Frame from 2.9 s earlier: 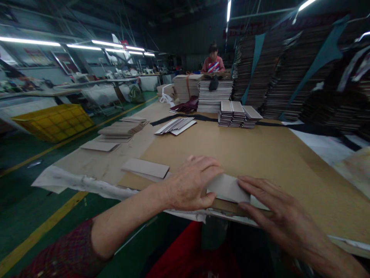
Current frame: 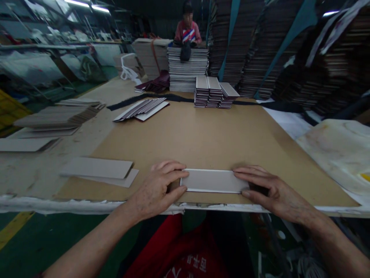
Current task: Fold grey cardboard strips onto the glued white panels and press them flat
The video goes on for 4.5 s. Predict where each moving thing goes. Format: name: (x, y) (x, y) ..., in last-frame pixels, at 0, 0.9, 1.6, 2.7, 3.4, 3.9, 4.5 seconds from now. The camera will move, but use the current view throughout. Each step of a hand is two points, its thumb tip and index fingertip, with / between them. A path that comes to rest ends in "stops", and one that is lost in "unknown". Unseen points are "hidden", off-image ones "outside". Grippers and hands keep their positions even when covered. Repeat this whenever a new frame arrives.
left hand: (184, 187)/(189, 176) (184, 187)/(190, 177) (184, 187)/(190, 176) (180, 185)/(186, 170) (202, 203)/(207, 185) (197, 191)/(202, 174) (198, 191)/(205, 171)
right hand: (243, 191)/(233, 175) (244, 191)/(231, 176) (239, 196)/(228, 186) (256, 189)/(244, 176) (248, 187)/(239, 177) (262, 192)/(244, 182) (259, 192)/(244, 182)

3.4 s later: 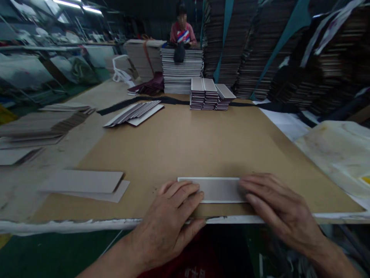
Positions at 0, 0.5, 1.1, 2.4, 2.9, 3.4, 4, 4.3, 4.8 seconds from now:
grey cardboard strip: (213, 190) (216, 189) (215, 189) (212, 188) (212, 192) (213, 190) (217, 189) (212, 184) (208, 174)
glued white panel: (213, 190) (216, 189) (215, 189) (212, 188) (212, 192) (213, 190) (216, 189) (212, 183) (207, 173)
left hand: (201, 217)/(205, 196) (195, 202)/(200, 183) (196, 202)/(203, 180) (194, 202)/(203, 175) (176, 214)/(189, 196) (172, 215)/(189, 202) (199, 205)/(201, 179) (205, 204)/(199, 181) (211, 192)/(204, 175)
right hand: (249, 197)/(240, 187) (264, 202)/(245, 191) (260, 201)/(244, 190) (254, 196)/(235, 183) (258, 195)/(245, 182) (258, 197)/(244, 184) (261, 191)/(252, 178) (259, 191)/(250, 180) (263, 186)/(250, 170)

